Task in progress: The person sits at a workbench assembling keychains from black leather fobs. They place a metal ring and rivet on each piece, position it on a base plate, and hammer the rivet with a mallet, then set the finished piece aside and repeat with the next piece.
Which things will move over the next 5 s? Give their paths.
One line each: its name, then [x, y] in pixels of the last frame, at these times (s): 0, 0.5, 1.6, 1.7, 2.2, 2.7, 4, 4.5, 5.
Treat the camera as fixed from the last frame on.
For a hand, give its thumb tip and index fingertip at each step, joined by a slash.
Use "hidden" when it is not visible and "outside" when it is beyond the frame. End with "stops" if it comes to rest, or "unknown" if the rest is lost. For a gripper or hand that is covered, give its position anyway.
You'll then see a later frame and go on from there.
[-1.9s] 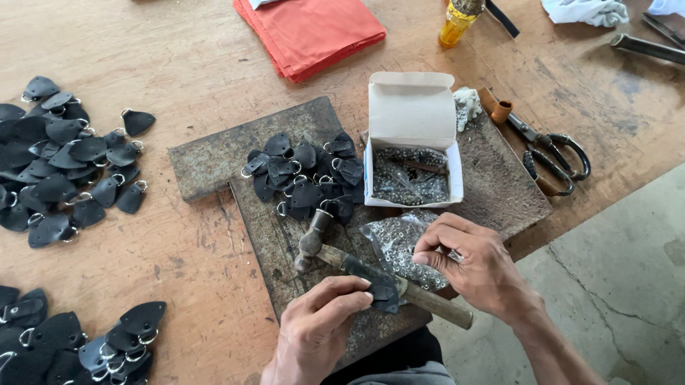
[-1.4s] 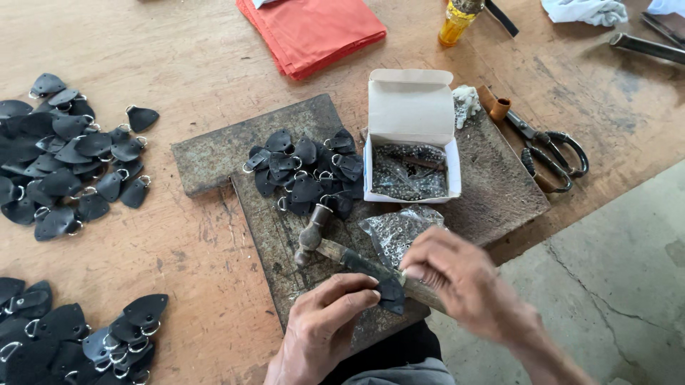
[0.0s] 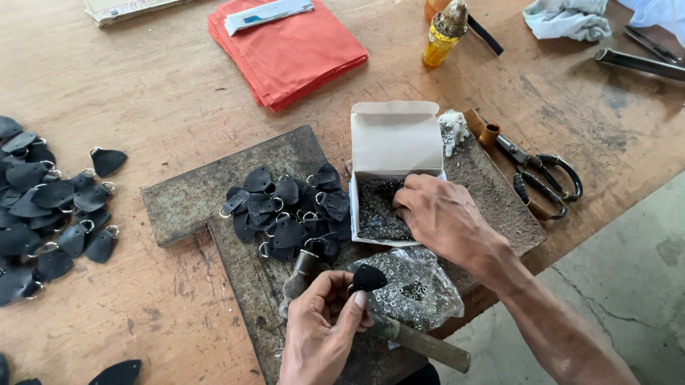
black leather fob with metal ring: [368, 278] [365, 280] [349, 369] [345, 376] outside outside outside outside outside
ball-peen hammer with wooden handle: [375, 322] [375, 322] [375, 322] [375, 322] [375, 322] [375, 322] [375, 322] [375, 322] [363, 333]
left hand: [361, 292]/[363, 284] [358, 298]/[359, 286] outside/[349, 381] outside outside outside outside outside outside
right hand: [407, 207]/[404, 205] [402, 229]/[400, 230] outside outside/[350, 384] outside outside outside outside outside

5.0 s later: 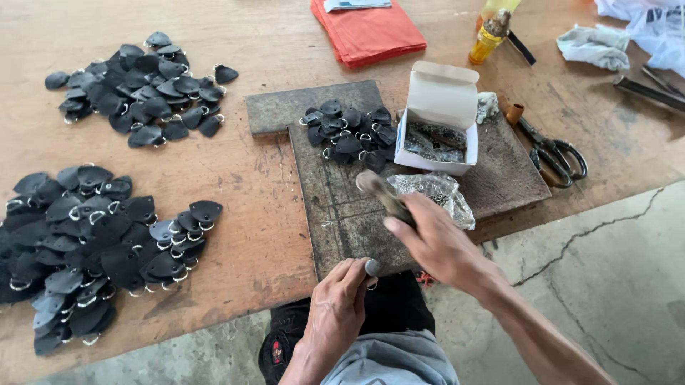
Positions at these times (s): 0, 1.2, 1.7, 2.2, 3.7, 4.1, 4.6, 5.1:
black leather fob with metal ring: [371, 281] [368, 277] [371, 263] [369, 236] hidden hidden hidden hidden
black leather fob with metal ring: hidden hidden hidden hidden [300, 114] [319, 181] [363, 195] [381, 204]
metal rivet-setting punch: [371, 269] [351, 254] [348, 240] [350, 218] stops
left hand: [370, 278]/[372, 266] [359, 267]/[355, 259] [359, 248]/[353, 244] [347, 216]/[340, 208] [244, 179]/[235, 166] [319, 194]/[326, 185] [361, 202]/[360, 190] [386, 213]/[388, 197]
right hand: [394, 224]/[408, 227] [384, 225]/[384, 198] [368, 274]/[369, 249] [383, 244]/[387, 239] [295, 124]/[294, 111] [336, 186]/[327, 179] [433, 186]/[433, 181] [445, 173]/[446, 173]

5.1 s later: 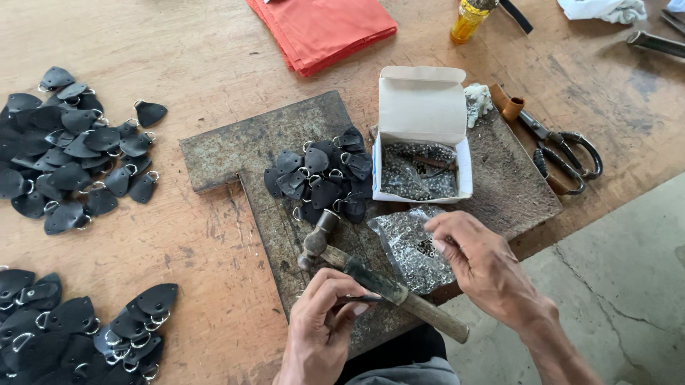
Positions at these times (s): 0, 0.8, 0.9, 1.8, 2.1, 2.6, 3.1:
black leather fob with metal ring: [356, 299] [376, 319] [378, 322] [381, 350] [374, 343] [349, 300] [357, 275]
left hand: [365, 308]/[364, 293] [368, 320]/[375, 311] [366, 321]/[374, 317] [347, 344]/[371, 337] [361, 334]/[362, 315] [340, 304]/[344, 294] [347, 279]/[344, 273]
right hand: [434, 243]/[435, 242] [402, 290]/[390, 280] [400, 291]/[387, 281] [387, 340]/[385, 310] [378, 336]/[373, 307] [408, 278]/[401, 249] [426, 165]/[419, 162]

